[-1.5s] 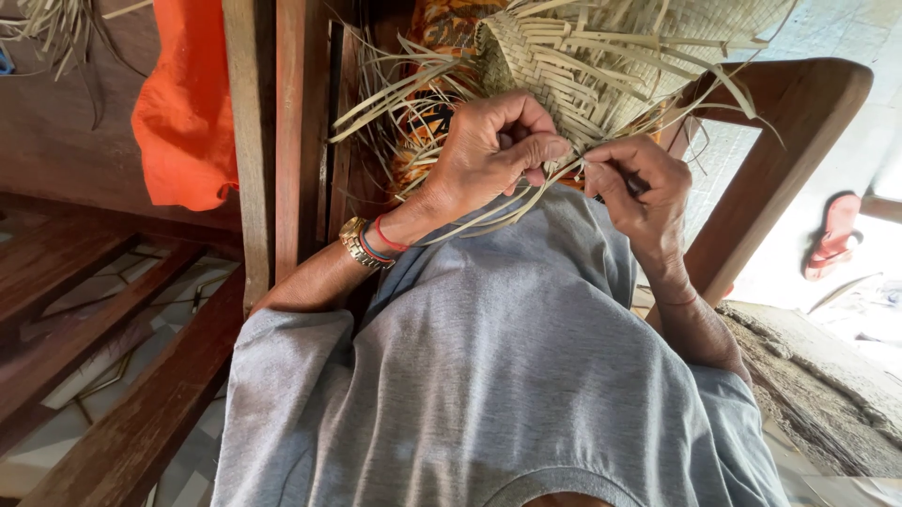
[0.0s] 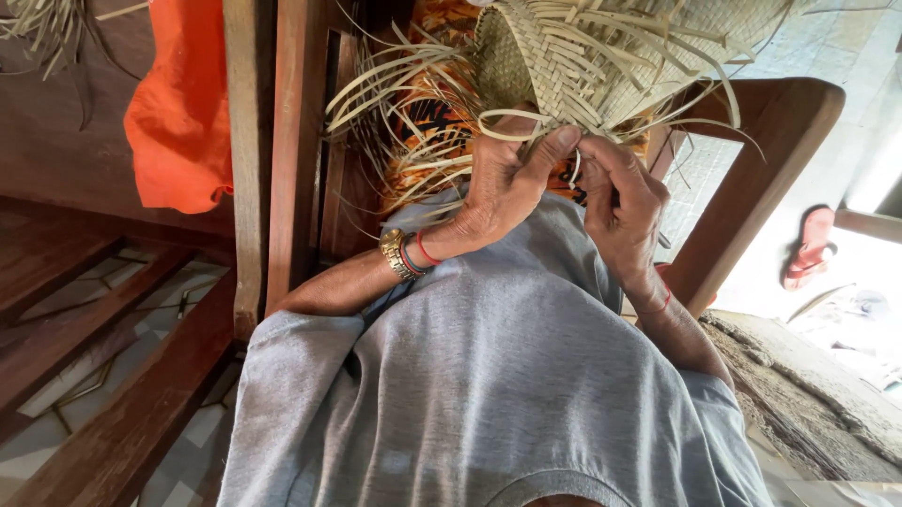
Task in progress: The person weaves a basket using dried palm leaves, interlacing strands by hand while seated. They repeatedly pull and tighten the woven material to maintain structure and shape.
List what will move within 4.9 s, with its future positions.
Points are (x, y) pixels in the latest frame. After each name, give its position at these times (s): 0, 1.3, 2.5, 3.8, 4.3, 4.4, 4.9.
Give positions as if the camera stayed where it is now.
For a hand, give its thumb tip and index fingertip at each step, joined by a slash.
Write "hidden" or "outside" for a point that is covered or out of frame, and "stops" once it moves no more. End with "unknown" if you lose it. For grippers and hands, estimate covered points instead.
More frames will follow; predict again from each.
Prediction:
woven palm-leaf basket: (592, 59) (631, 56) (520, 42) (496, 39) (497, 37) (498, 38) (505, 37)
thin metal weaving tool: hidden hidden hidden (598, 175) (596, 176) (598, 174) (602, 155)
left hand: (569, 138)/(572, 135) (569, 141)/(514, 178) (447, 50)/(422, 77) (427, 64)/(421, 98) (431, 63)/(421, 98) stops
right hand: (589, 154)/(579, 139) (688, 158)/(680, 137) (537, 54)/(525, 20) (511, 102)/(465, 82) (509, 109)/(468, 82) (501, 101)/(471, 80) (513, 93)/(469, 75)

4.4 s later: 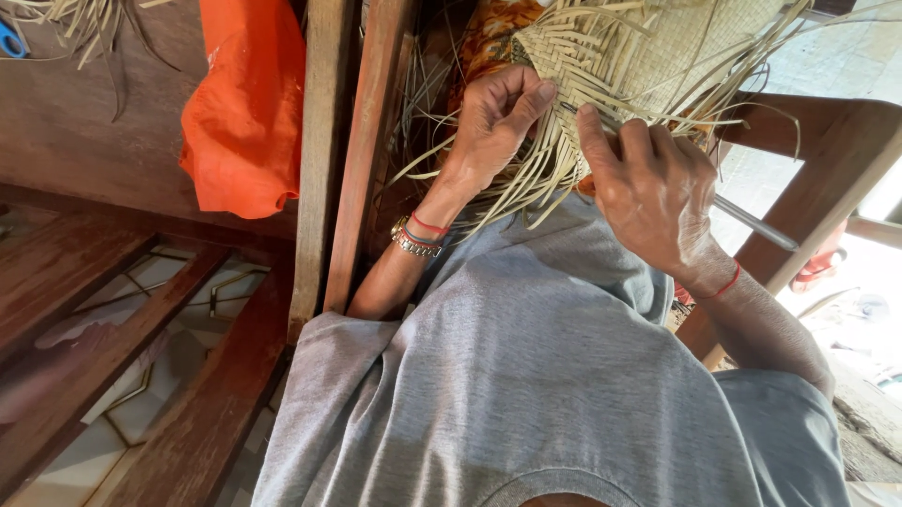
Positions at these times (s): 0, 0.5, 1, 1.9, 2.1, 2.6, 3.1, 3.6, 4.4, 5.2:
woven palm-leaf basket: (627, 63) (628, 60) (623, 58) (644, 27) (644, 28) (643, 35) (640, 36) (639, 40) (635, 42) (642, 48)
thin metal weaving tool: (722, 204) (718, 183) (705, 168) (699, 154) (696, 156) (701, 156) (705, 162) (703, 164) (703, 166) (708, 181)
left hand: (554, 86)/(533, 119) (552, 83)/(527, 113) (549, 80)/(530, 110) (514, 93)/(540, 85) (535, 96)/(540, 90) (544, 94)/(540, 94) (542, 94)/(542, 97) (541, 93)/(540, 94) (547, 87)/(536, 97) (569, 98)/(551, 114)
right hand: (615, 124)/(588, 102) (621, 114)/(579, 95) (598, 106)/(571, 97) (599, 94)/(579, 96) (595, 93)/(578, 99) (587, 98)/(579, 94) (591, 96)/(582, 94) (591, 99)/(581, 94) (586, 99)/(578, 98) (601, 111)/(579, 96)

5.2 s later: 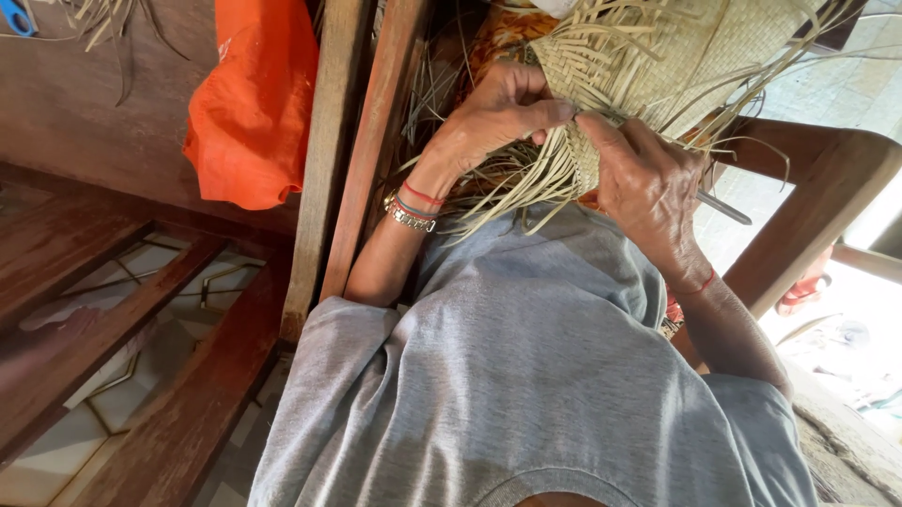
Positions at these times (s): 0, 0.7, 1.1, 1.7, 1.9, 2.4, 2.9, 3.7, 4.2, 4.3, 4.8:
woven palm-leaf basket: (648, 68) (662, 79) (675, 78) (685, 81) (694, 82) (716, 84) (692, 75) (677, 66) (695, 59) (706, 64) (725, 65)
thin metal weaving tool: (706, 199) (778, 260) (790, 271) (772, 285) (765, 289) (890, 135) outside (877, 201) outside outside (890, 203)
left hand: (576, 111)/(558, 125) (582, 107)/(556, 129) (593, 121)/(565, 138) (609, 149)/(583, 148) (610, 142)/(592, 142) (621, 96)/(583, 131) (603, 57)/(565, 73) (583, 66)/(558, 87) (596, 63)/(551, 80) (611, 62)/(569, 75) (632, 65)/(576, 76)
right hand: (606, 125)/(585, 110) (712, 189)/(657, 153) (713, 190)/(684, 151) (693, 211)/(671, 171) (647, 263)/(621, 225) (891, 174)/(885, 139) outside (883, 200)/(846, 224) (901, 199)/(857, 225) outside/(856, 224) (878, 200)/(845, 230)

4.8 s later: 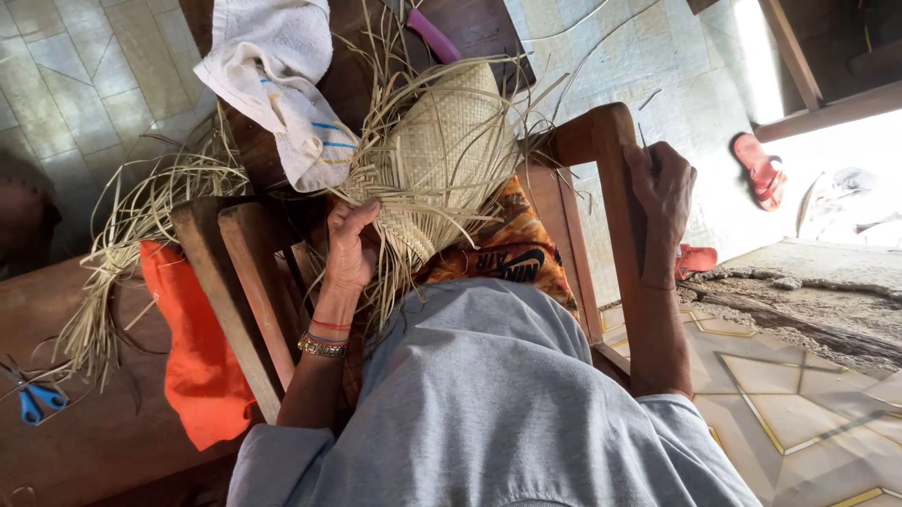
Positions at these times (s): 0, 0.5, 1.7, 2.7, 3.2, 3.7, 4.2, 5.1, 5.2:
woven palm-leaf basket: (434, 159) (433, 161) (441, 158) (413, 165) (417, 168) (419, 169) (416, 170) (400, 162) (395, 162)
thin metal weaving tool: (643, 138) (645, 144) (646, 133) (548, 263) (530, 263) (517, 260) (502, 247) stops
left hand: (377, 199)/(351, 227) (370, 199)/(350, 224) (389, 202)/(371, 221) (361, 215)/(374, 236) (373, 221)/(385, 242) (380, 216)/(386, 235) (369, 209)/(371, 234) (362, 201)/(352, 234) (354, 206)/(351, 237)
right hand: (629, 145)/(640, 170) (628, 143)/(640, 169) (635, 139)/(640, 163) (477, 230)/(440, 216) (456, 238)/(417, 230) (445, 233)/(407, 230) (425, 231)/(399, 230) (426, 234)/(387, 228) (428, 232)/(388, 225)

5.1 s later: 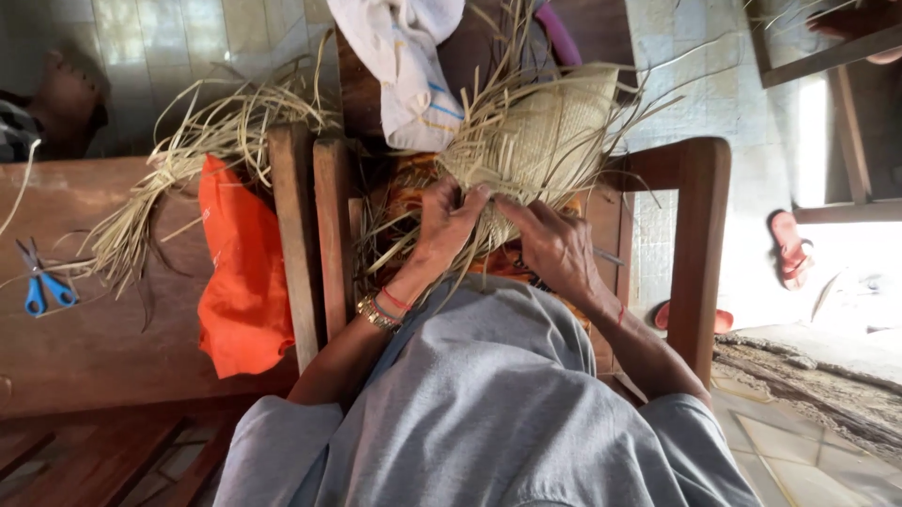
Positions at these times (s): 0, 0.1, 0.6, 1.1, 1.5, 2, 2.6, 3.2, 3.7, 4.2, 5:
woven palm-leaf basket: (536, 144) (531, 142) (519, 146) (515, 145) (510, 149) (516, 153) (516, 153) (517, 152) (519, 146) (525, 150) (522, 155)
thin metal weaving tool: (603, 255) (605, 255) (587, 261) (584, 264) (581, 260) (577, 254) (579, 259) hidden hidden (579, 264) (582, 270)
left hand: (491, 171)/(472, 199) (483, 173)/(467, 203) (459, 186)/(469, 179) (452, 197)/(450, 204) (460, 196)/(450, 203) (468, 197)/(456, 198) (466, 199)/(464, 198) (460, 197)/(459, 195) (467, 200)/(465, 195) (467, 198)/(474, 194) (474, 206)/(465, 195)
right hand: (529, 220)/(496, 205) (531, 219)/(498, 202) (508, 213)/(485, 196) (504, 216)/(494, 197) (501, 215)/(491, 203) (497, 209)/(489, 202) (496, 214)/(487, 207) (500, 213)/(492, 208) (498, 214)/(491, 210) (484, 215)/(490, 211) (493, 222)/(488, 216)

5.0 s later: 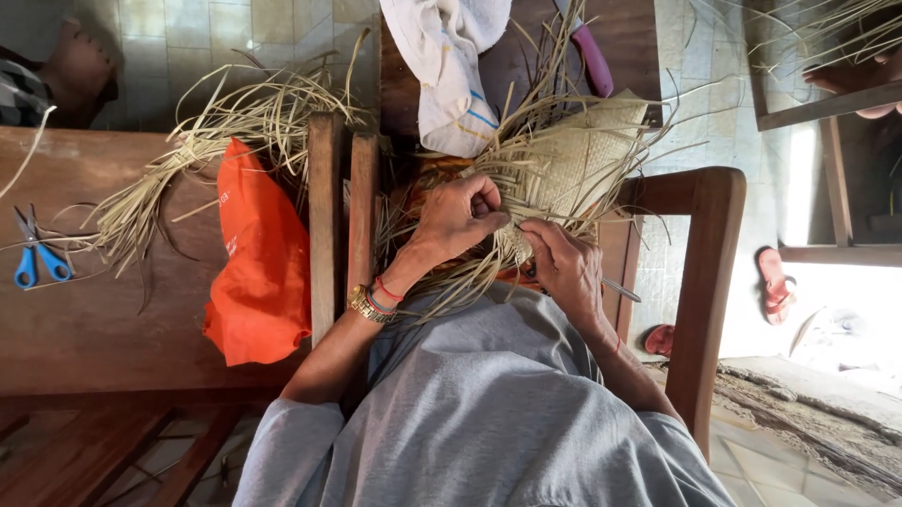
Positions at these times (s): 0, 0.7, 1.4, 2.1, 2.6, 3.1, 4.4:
thin metal weaving tool: (612, 284) (610, 284) (597, 281) (637, 294) (624, 271) (622, 261) (616, 254)
left hand: (507, 214)/(499, 203) (506, 206)/(472, 184) (522, 207)/(512, 220) (511, 199)/(499, 215) (494, 188)/(487, 216) (493, 189)/(488, 213) (489, 187)/(479, 209)
right hand: (527, 231)/(522, 225) (531, 226)/(524, 218) (527, 221)/(517, 213) (585, 246)/(553, 220) (561, 224)/(526, 207) (551, 215)/(515, 199) (534, 205)/(511, 197)

